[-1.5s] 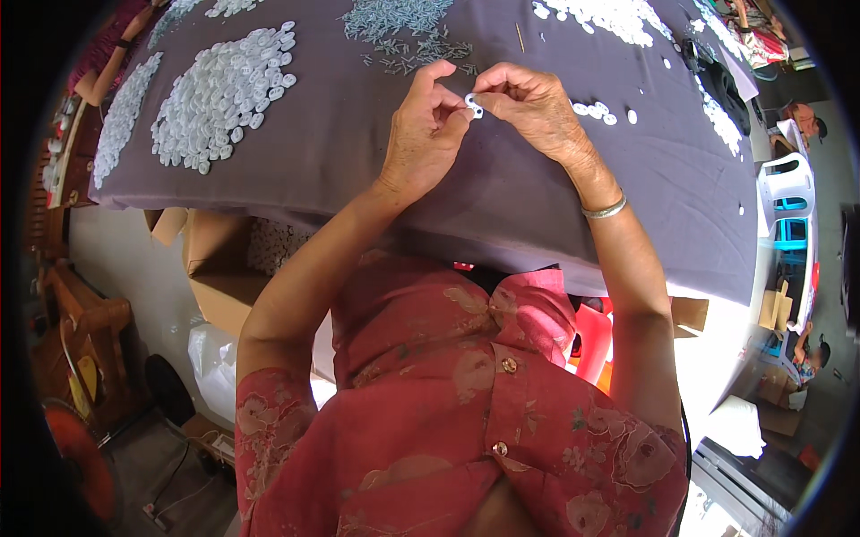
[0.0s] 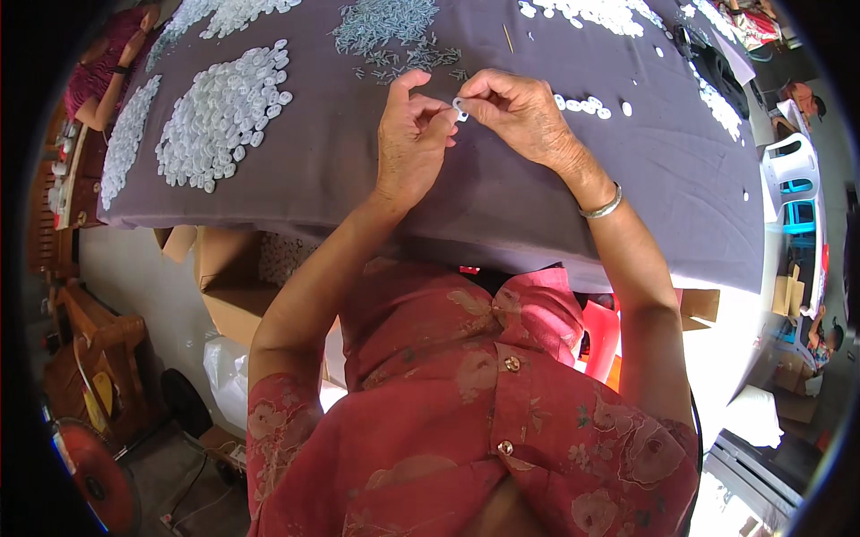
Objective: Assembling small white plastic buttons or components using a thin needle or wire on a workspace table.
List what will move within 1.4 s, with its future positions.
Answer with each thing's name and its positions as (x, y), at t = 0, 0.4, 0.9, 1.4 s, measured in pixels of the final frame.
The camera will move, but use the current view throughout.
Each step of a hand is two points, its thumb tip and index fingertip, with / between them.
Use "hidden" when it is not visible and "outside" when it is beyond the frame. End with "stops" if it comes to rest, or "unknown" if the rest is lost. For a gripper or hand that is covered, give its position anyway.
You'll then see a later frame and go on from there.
right hand: (465, 103)/(469, 99) (462, 121)/(466, 100) (471, 120)/(461, 100) (461, 134)/(465, 108)

